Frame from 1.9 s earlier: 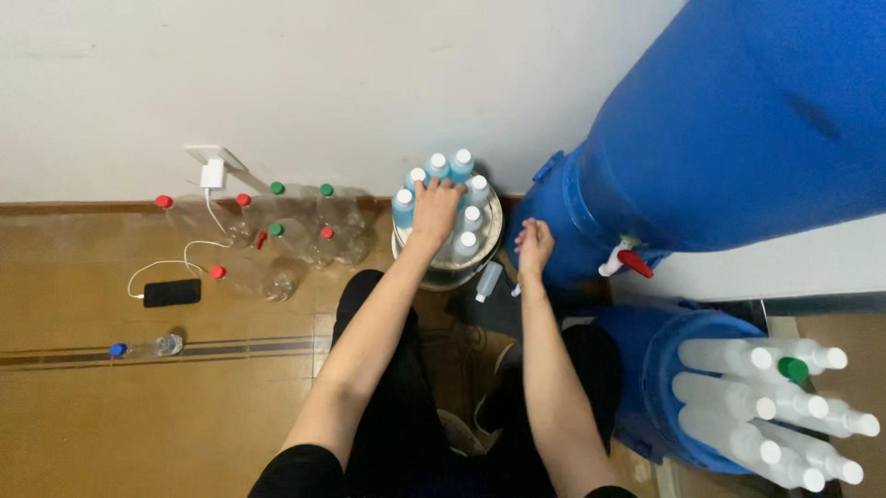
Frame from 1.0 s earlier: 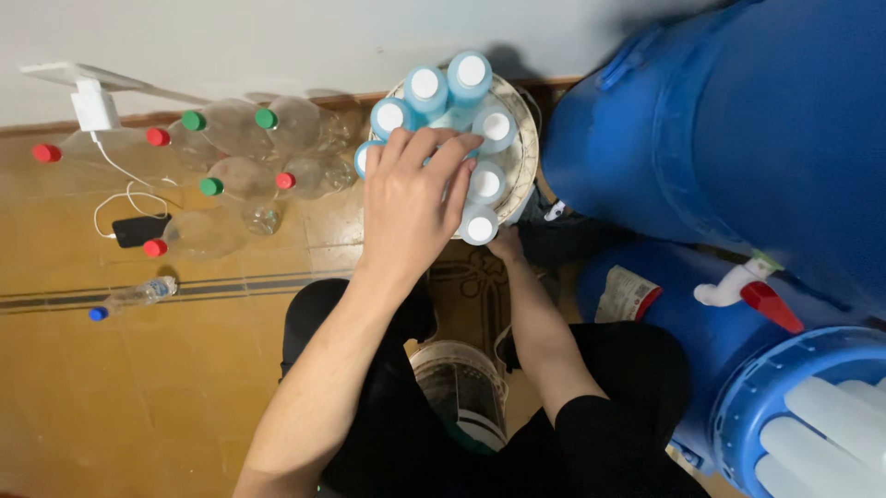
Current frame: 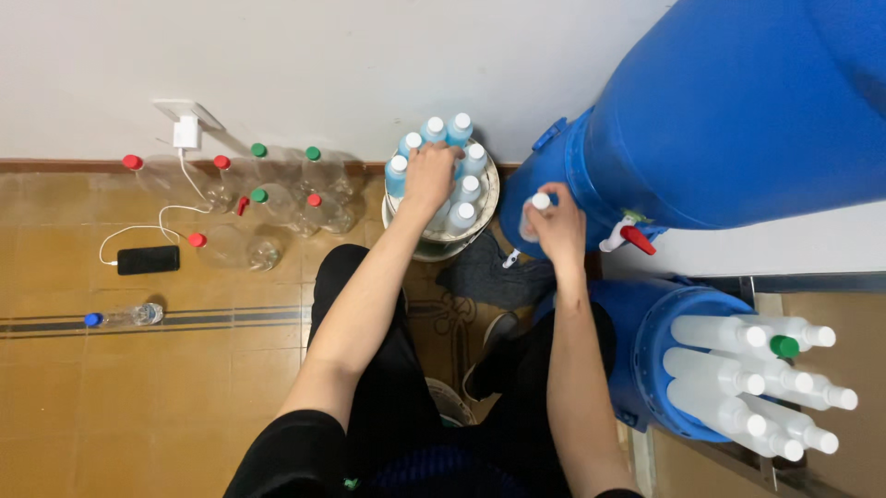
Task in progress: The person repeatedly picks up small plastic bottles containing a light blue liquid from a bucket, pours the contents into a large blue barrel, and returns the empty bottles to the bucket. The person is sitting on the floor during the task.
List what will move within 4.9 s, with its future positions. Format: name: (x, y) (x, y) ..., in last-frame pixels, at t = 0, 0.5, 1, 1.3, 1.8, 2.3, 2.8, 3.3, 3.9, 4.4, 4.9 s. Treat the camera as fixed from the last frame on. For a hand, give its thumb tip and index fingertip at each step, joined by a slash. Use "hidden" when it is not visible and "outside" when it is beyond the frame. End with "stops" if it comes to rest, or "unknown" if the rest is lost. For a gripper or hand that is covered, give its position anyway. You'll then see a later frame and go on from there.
small empty white-capped bottle: (534, 217) (492, 181) (488, 181) (488, 181) (488, 181) (488, 181) (488, 181) hidden hidden hidden hidden
small translucent plastic bottle: hidden hidden hidden (459, 164) (479, 161) (545, 318) (568, 315) (663, 297) outside outside outside
white bottle cap: hidden hidden hidden hidden hidden (559, 318) (682, 255) outside outside outside outside
left hand: (452, 171)/(461, 163) (446, 169)/(464, 162) (449, 165)/(465, 163) (452, 155)/(468, 154) (473, 155)/(488, 142) (564, 350)/(584, 314) (572, 352)/(649, 366) outside outside outside outside
right hand: (531, 206)/(541, 198) (495, 179)/(498, 165) (505, 177)/(513, 159) (533, 228)/(538, 215) (526, 263)/(534, 244) (499, 318)/(526, 284) (537, 332)/(552, 291) (626, 296)/(649, 272) outside outside outside

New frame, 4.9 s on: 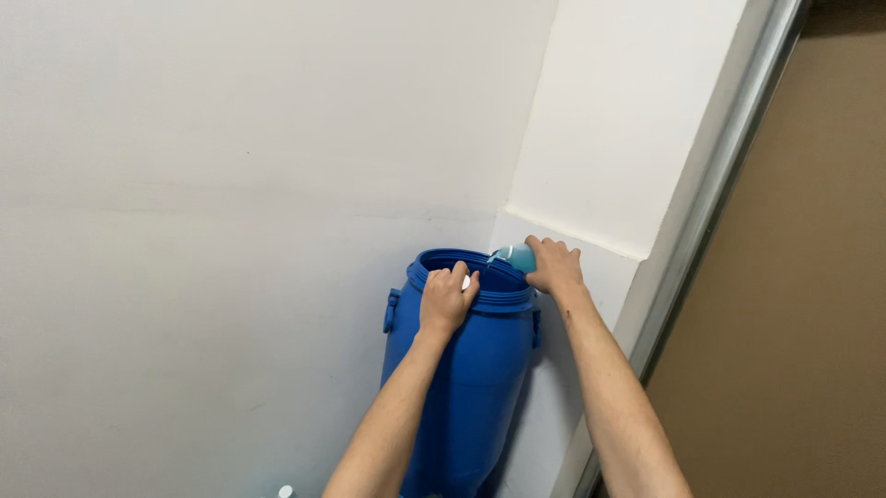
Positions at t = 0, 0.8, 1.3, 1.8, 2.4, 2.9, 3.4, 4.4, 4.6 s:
right hand: (535, 271)/(530, 248) (534, 272)/(523, 248) (532, 270)/(522, 248) (534, 272)/(523, 250) (539, 266)/(526, 245) (539, 265)/(524, 245) (538, 263)/(523, 246) (526, 251)/(513, 251) (524, 266)/(509, 253)

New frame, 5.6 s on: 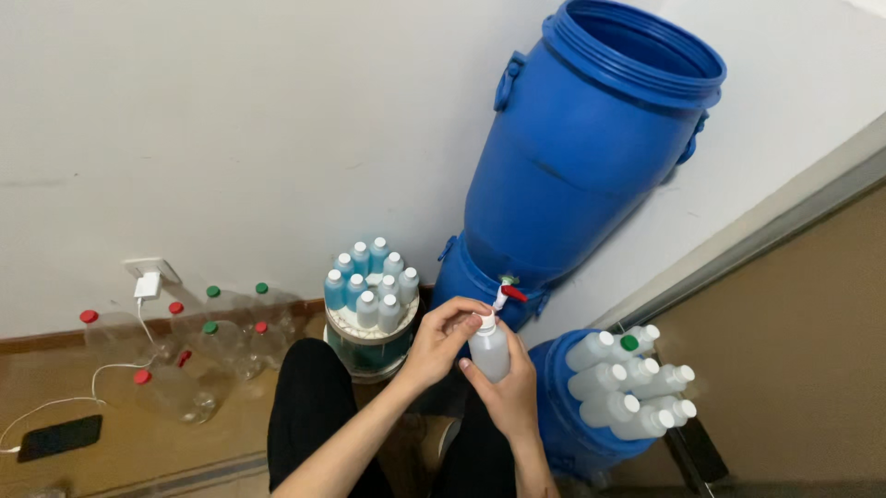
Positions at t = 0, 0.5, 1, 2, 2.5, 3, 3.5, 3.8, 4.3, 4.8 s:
small translucent plastic bottle: (489, 350) (461, 369) (459, 425) (389, 432) (379, 433) (379, 435) (381, 438) (381, 436) (384, 439) (385, 425)
white bottle cap: (486, 318) (452, 337) (452, 372) (386, 380) (381, 384) (385, 385) (386, 387) (385, 386) (390, 389) (386, 377)
left hand: (480, 320)/(488, 315) (463, 345)/(451, 339) (443, 367)/(457, 365) (376, 377)/(391, 373) (367, 377)/(390, 377) (375, 379)/(391, 379) (379, 384)/(389, 378) (375, 382)/(394, 383) (386, 384)/(402, 383) (373, 375)/(396, 363)
right hand: (460, 364)/(489, 329) (439, 382)/(473, 338) (503, 441)/(552, 399) (671, 457)/(702, 450) (674, 438)/(703, 436) (676, 445)/(703, 435) (678, 444)/(705, 435) (679, 443)/(703, 433) (677, 443)/(701, 433) (761, 466)/(784, 461)

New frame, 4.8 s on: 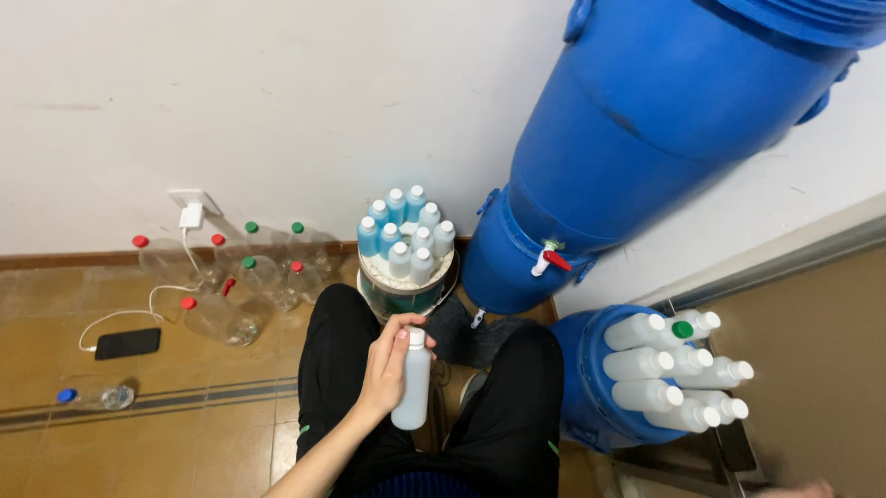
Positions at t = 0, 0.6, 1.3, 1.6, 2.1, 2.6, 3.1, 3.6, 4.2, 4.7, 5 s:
small translucent plastic bottle: (411, 383) (430, 360) (423, 335) (442, 268) (422, 204) (432, 200) (410, 228) (407, 236) (402, 228) stops
small translucent plastic bottle: (389, 239) (389, 239) (389, 239) (393, 236) (398, 231) (403, 226) (368, 239) (335, 292) (364, 306) (447, 331) (466, 333)
white bottle cap: (415, 336) (431, 333) (412, 295) (448, 233) (436, 190) (451, 189) (411, 215) stops
white bottle cap: (390, 228) (390, 228) (390, 228) hidden hidden hidden (362, 235) (329, 291) (362, 299) (442, 313) (458, 321)
left hand: (402, 333)/(427, 322) (422, 332)/(425, 305) (420, 300)/(428, 290) (392, 241)/(401, 232) (394, 241)/(407, 238) (398, 221)/(407, 217) (367, 246)/(373, 228) (339, 297)/(346, 280) (372, 303)/(379, 287) (452, 327)/(455, 306) (489, 338)/(476, 295)
right hand: (809, 465)/(840, 465) (432, 384)/(449, 315) (444, 347)/(421, 302) (451, 265)/(460, 251) (423, 214)/(434, 188) (437, 208)/(450, 185) (413, 237)/(412, 215) (415, 246)/(413, 227) (444, 238)/(437, 237) (429, 350)/(444, 319) (440, 355)/(464, 315)

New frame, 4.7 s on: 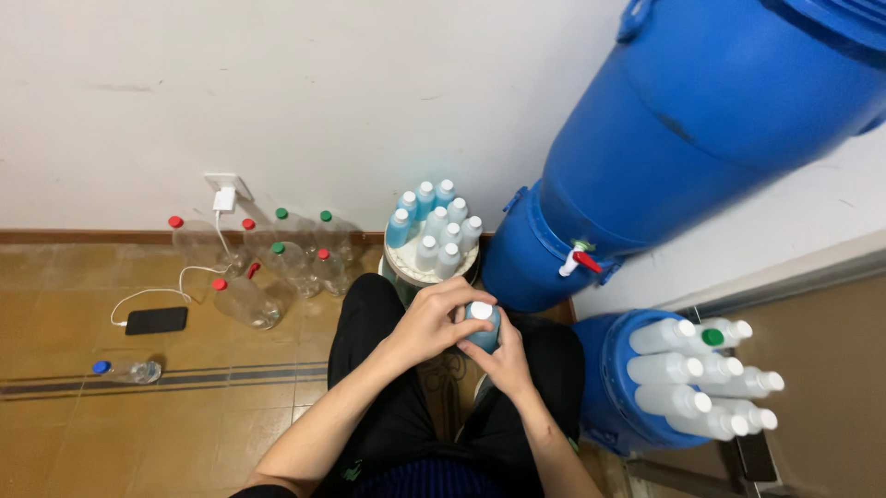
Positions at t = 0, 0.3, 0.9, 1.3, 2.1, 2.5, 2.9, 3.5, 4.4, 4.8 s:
small translucent plastic bottle: (482, 328) (496, 331) (523, 332) (745, 202) outside outside outside outside outside outside
white bottle cap: (480, 310) (495, 318) (514, 279) outside outside stops
left hand: (490, 324)/(494, 303) (529, 338)/(517, 293) (533, 295)/(528, 277) outside outside outside outside stops
right hand: (459, 346)/(474, 315) (468, 352)/(493, 312) (494, 342)/(513, 320) (682, 209)/(724, 190) outside outside outside outside outside outside

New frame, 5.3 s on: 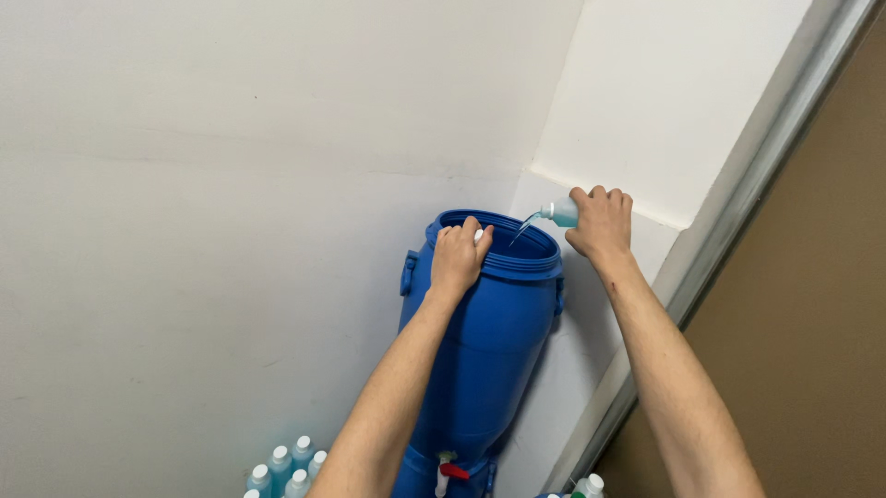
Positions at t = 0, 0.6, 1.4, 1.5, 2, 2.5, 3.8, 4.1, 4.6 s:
small translucent plastic bottle: (566, 213) (567, 211) (569, 216) (569, 215) (567, 215) (564, 215) (534, 310) outside outside
white bottle cap: (479, 235) (480, 235) (479, 235) (481, 236) (480, 236) (479, 236) (423, 346) (372, 486) outside
left hand: (494, 231)/(478, 237) (494, 231)/(479, 237) (495, 232)/(479, 238) (495, 232)/(480, 238) (494, 232)/(479, 238) (492, 233)/(477, 238) (434, 341)/(436, 347) (379, 482)/(369, 469) outside
right hand: (581, 230)/(575, 206) (585, 228)/(574, 203) (589, 230)/(574, 208) (588, 230)/(574, 208) (592, 225)/(570, 205) (583, 207)/(563, 204) (511, 322)/(536, 306) outside outside

